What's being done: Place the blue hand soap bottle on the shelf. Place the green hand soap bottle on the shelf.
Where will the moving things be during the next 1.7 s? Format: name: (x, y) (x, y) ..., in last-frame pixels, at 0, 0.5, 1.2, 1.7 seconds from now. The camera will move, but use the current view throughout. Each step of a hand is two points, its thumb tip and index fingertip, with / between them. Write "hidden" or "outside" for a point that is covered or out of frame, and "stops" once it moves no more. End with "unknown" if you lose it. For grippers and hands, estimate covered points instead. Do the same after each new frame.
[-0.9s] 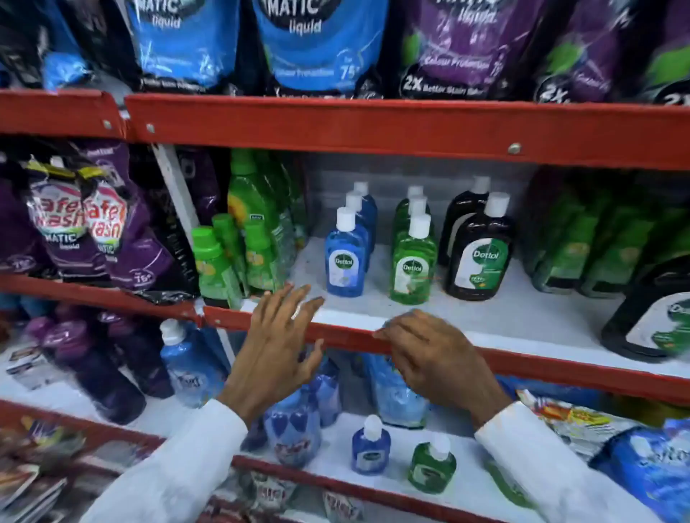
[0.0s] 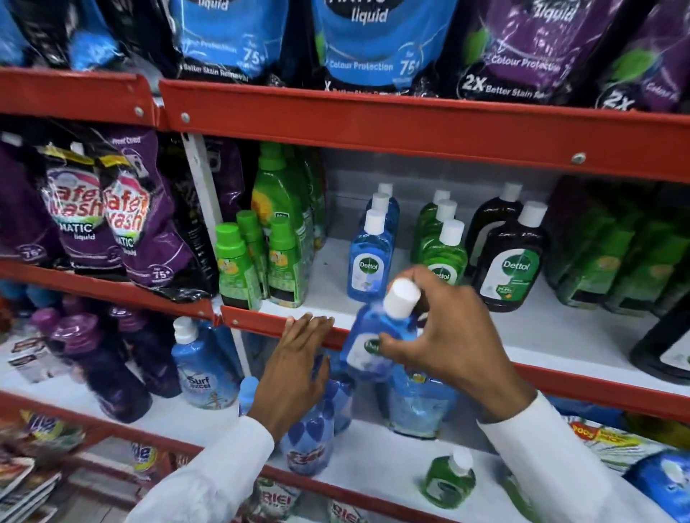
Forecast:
blue Dettol bottle: (379, 332) (357, 281) stops
green Dettol bottle: (450, 480) (450, 480) (450, 480) (461, 461)
left hand: (325, 357)/(331, 318) (327, 354)/(320, 303) (399, 377)/(407, 335) (393, 373)/(406, 336)
right hand: (379, 342)/(396, 291) (352, 281)/(364, 238) (462, 440)/(456, 409) (458, 473)/(454, 437)

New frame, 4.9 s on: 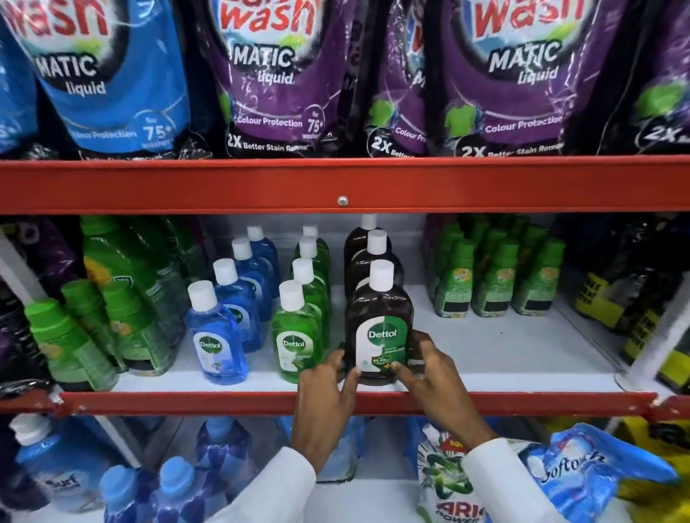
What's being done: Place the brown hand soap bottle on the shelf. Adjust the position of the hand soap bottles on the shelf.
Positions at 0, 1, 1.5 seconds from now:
left hand: (359, 364)/(353, 355) (292, 367)/(284, 344) (273, 368)/(270, 348)
right hand: (393, 364)/(402, 332) (316, 359)/(316, 349) (318, 372)/(327, 360)

